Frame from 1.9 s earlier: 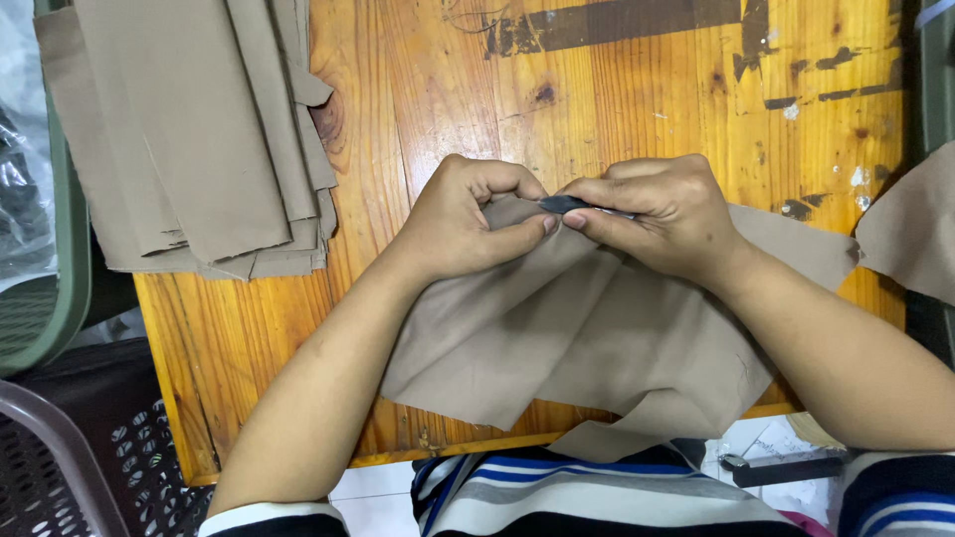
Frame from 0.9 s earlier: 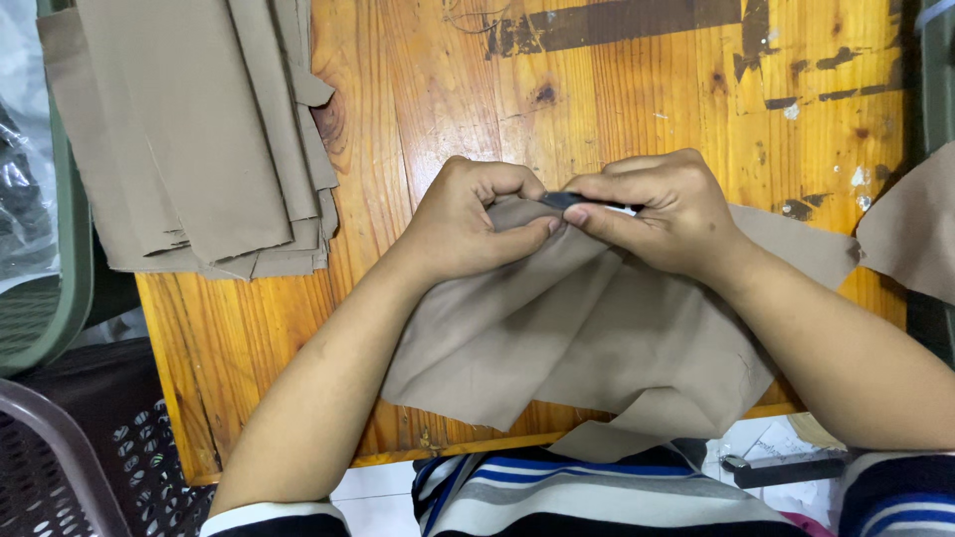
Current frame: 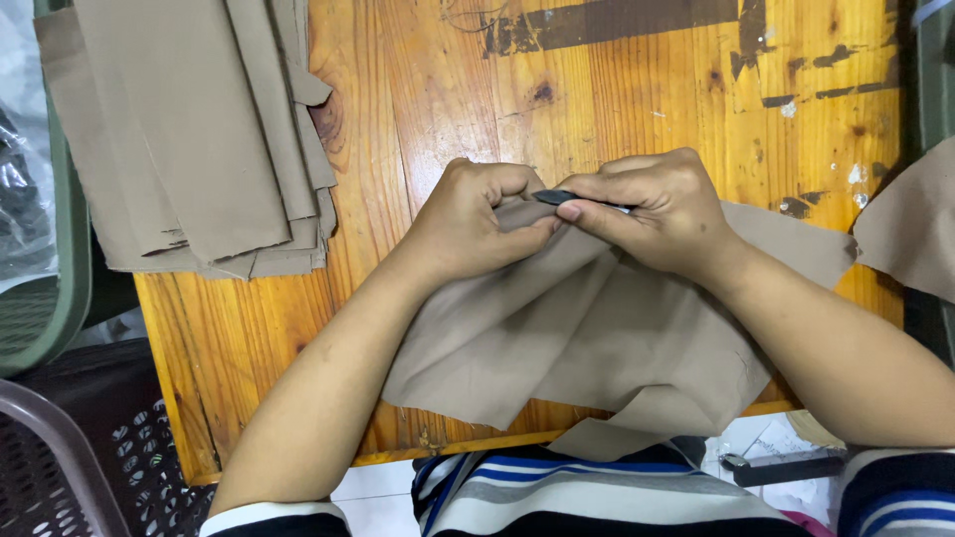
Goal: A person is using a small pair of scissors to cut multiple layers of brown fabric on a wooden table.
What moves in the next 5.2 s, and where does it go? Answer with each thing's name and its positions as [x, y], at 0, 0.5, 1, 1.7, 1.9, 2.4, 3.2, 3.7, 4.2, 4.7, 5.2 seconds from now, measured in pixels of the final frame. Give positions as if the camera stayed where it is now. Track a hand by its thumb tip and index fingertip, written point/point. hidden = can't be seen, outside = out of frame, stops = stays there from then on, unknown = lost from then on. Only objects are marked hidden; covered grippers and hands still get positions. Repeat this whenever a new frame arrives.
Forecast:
small black thread snips: [579, 200] [615, 199] [631, 190] [594, 100] [569, 80] [579, 80] [574, 83] [545, 85] [546, 119] stops
long brown fabric piece with flap: [597, 319] [594, 314] [601, 315] [580, 294] [568, 289] [569, 270] [565, 276] [554, 265] stops
left hand: [546, 220]/[541, 213] [487, 128]/[444, 100] [474, 131]/[457, 73] [492, 169]/[456, 122] [481, 164]/[441, 94] [479, 147]/[446, 87] [506, 158]/[505, 143] [487, 128]/[483, 112] [487, 128]/[489, 109] [491, 133]/[490, 119] [493, 135]/[491, 122]
right hand: [562, 204]/[551, 196] [580, 217]/[586, 205] [602, 215]/[602, 174] [530, 158]/[567, 130] [501, 125]/[550, 92] [519, 127]/[566, 93] [514, 131]/[558, 103] [535, 77]/[515, 84] [528, 135]/[501, 121] [526, 133]/[501, 126] [522, 135]/[496, 127]

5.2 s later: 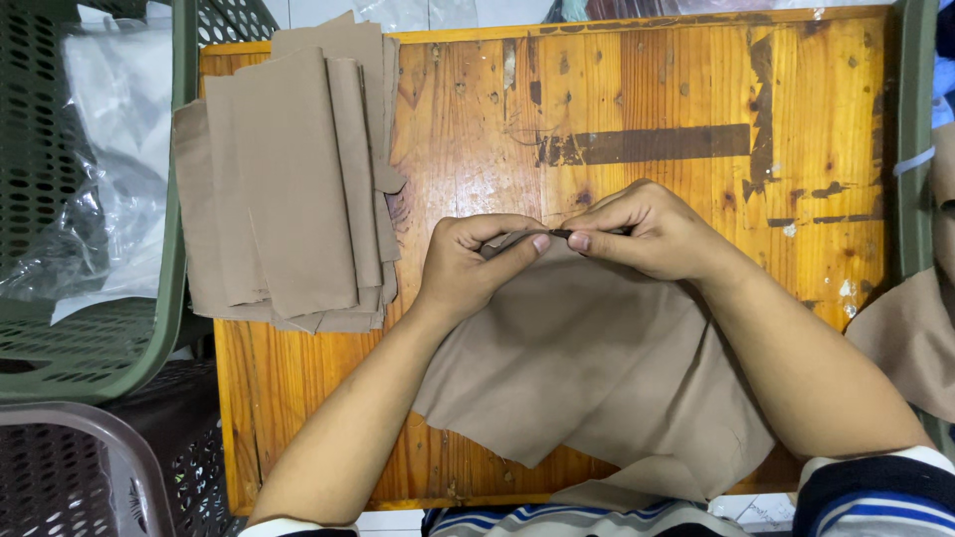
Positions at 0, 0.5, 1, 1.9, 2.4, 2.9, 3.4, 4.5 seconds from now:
small black thread snips: [589, 231] [591, 231] [593, 227] [588, 234] [583, 244] [599, 227] [606, 218] [583, 210]
left hand: [547, 243]/[546, 231] [548, 241]/[547, 230] [550, 241]/[549, 230] [552, 248]/[553, 240] [552, 273]/[551, 262] [553, 267]/[557, 259] [432, 170]/[457, 146] [525, 229]/[511, 196]
right hand: [570, 244]/[549, 234] [571, 244]/[549, 226] [575, 238]/[551, 225] [562, 251]/[545, 225] [559, 263]/[543, 251] [567, 221]/[549, 236] [564, 246]/[568, 239] [573, 213]/[559, 212]

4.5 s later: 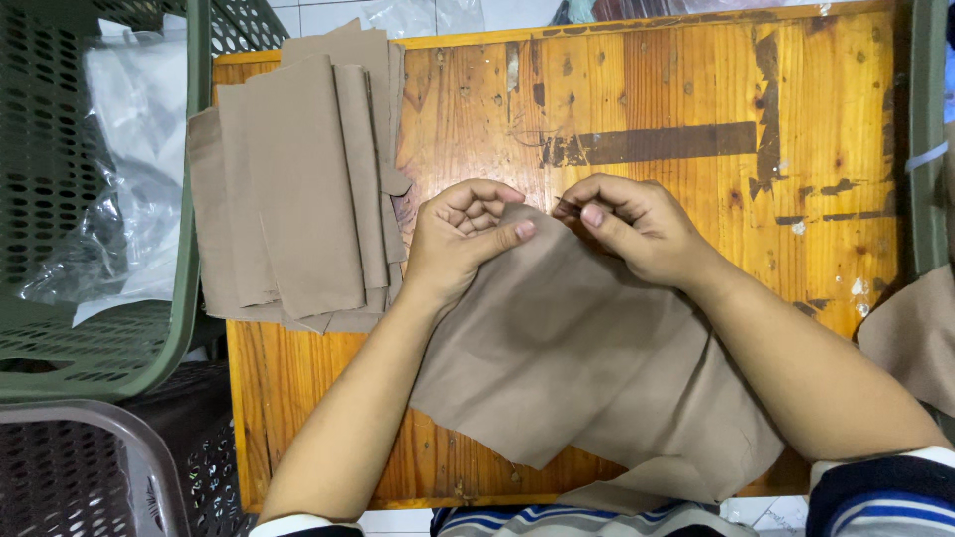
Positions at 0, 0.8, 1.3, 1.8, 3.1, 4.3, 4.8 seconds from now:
small black thread snips: [585, 210] [580, 222] [579, 226] [577, 226] [604, 203] [840, 383] [820, 380]
long brown fabric piece with flap: [586, 351] [582, 351] [585, 351] [587, 353] [592, 358] [521, 368] [479, 246]
left hand: [528, 230]/[514, 197] [536, 234]/[532, 223] [536, 234]/[535, 222] [537, 234]/[535, 223] [525, 225]/[525, 211] [261, 298]/[245, 299] [222, 245]/[192, 237]
right hand: [575, 212]/[561, 212] [560, 229]/[549, 213] [563, 229]/[546, 217] [569, 228]/[551, 214] [615, 185]/[563, 193] [790, 362]/[818, 380] [811, 186]/[876, 217]

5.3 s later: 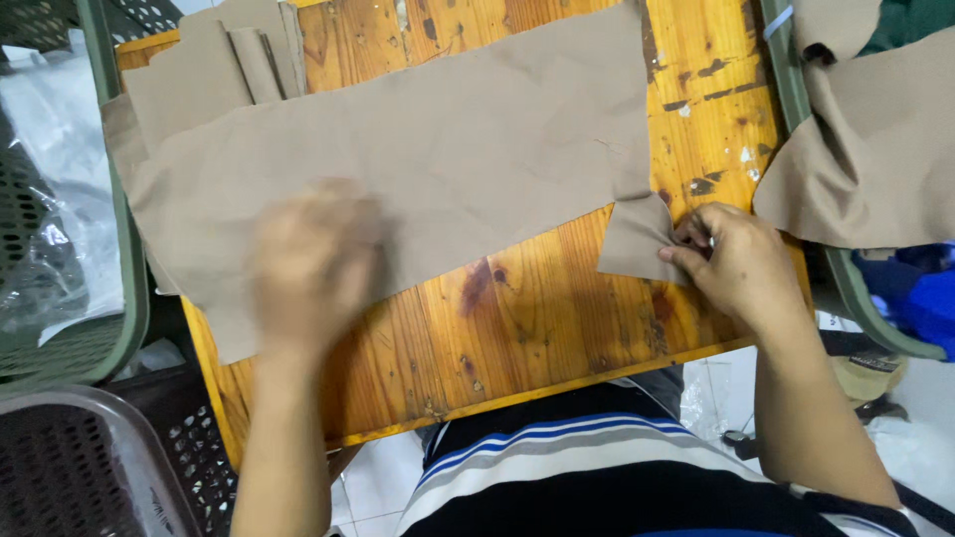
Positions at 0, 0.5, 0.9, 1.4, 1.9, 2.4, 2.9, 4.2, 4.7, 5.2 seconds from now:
small black thread snips: [701, 239] [726, 223] [631, 231] [594, 143] [593, 285] [657, 324] [733, 279] [554, 200] stops
long brown fabric piece with flap: [410, 172] [399, 176] [397, 179] [420, 155] [454, 172] [506, 252] [538, 296] [496, 281] [500, 278] [504, 280]
left hand: [362, 234]/[367, 217] [630, 192]/[663, 153] [604, 135]/[633, 90] [456, 157]/[441, 85] [450, 198]/[404, 127] [535, 342]/[452, 261] [464, 185]/[388, 166] [360, 184]/[350, 174] stops
right hand: [663, 254]/[687, 243] [696, 216]/[715, 192] [614, 223]/[607, 199] [624, 141]/[587, 104] [600, 278]/[583, 277] [655, 317]/[646, 311] [716, 289]/[685, 239] [559, 181]/[543, 180] [556, 185]/[543, 184] [552, 187]/[539, 186]

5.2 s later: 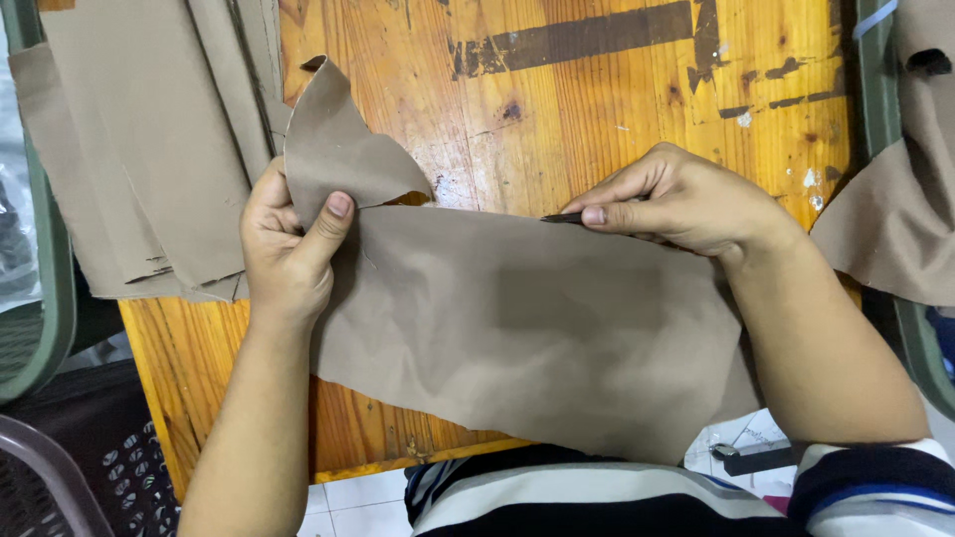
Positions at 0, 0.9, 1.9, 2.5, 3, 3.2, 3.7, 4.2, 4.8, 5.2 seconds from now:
small black thread snips: [585, 216] [579, 198] [543, 216] [516, 178] [508, 210] [506, 208] [510, 209] [514, 211] [524, 202] [519, 209]
long brown fabric piece with flap: [519, 318] [520, 321] [506, 325] [484, 329] [476, 327] [477, 325] [480, 325] [487, 326] stops
right hand: [587, 207]/[570, 203] [582, 205]/[564, 195] [532, 221]/[514, 210] [497, 189]/[486, 159] [497, 222]/[484, 203] [492, 220]/[482, 201] [496, 220]/[488, 207] [499, 225]/[488, 206] [508, 212]/[498, 206] [508, 220]/[499, 210]

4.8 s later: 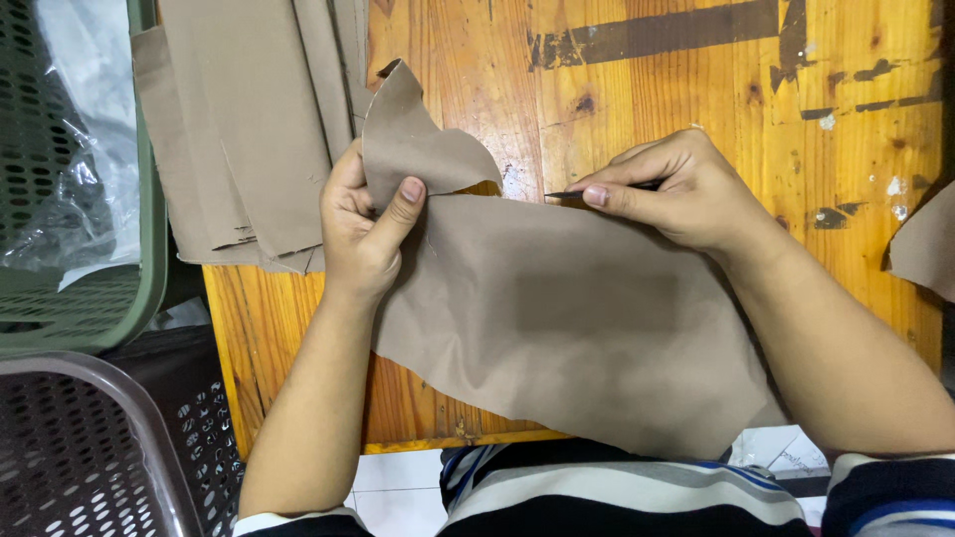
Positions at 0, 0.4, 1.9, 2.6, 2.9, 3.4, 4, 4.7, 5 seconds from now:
small black thread snips: [600, 191] [593, 198] [606, 124] [549, 203] [546, 198] [545, 204] [550, 198] stops
long brown fabric piece with flap: [558, 313] [557, 317] [554, 319] [537, 311] [542, 308] [544, 313] stops
left hand: [417, 172]/[404, 164] [416, 173]/[406, 162] [461, 220]/[421, 156] [450, 200]/[412, 141] [453, 199]/[402, 138] [454, 201]/[412, 145] [455, 202]/[413, 142] stops
right hand: [582, 200]/[572, 193] [581, 208]/[572, 198] [568, 136]/[568, 106] [531, 212]/[518, 184] [528, 214]/[514, 187] [524, 216]/[508, 195] [529, 214]/[516, 185] stops

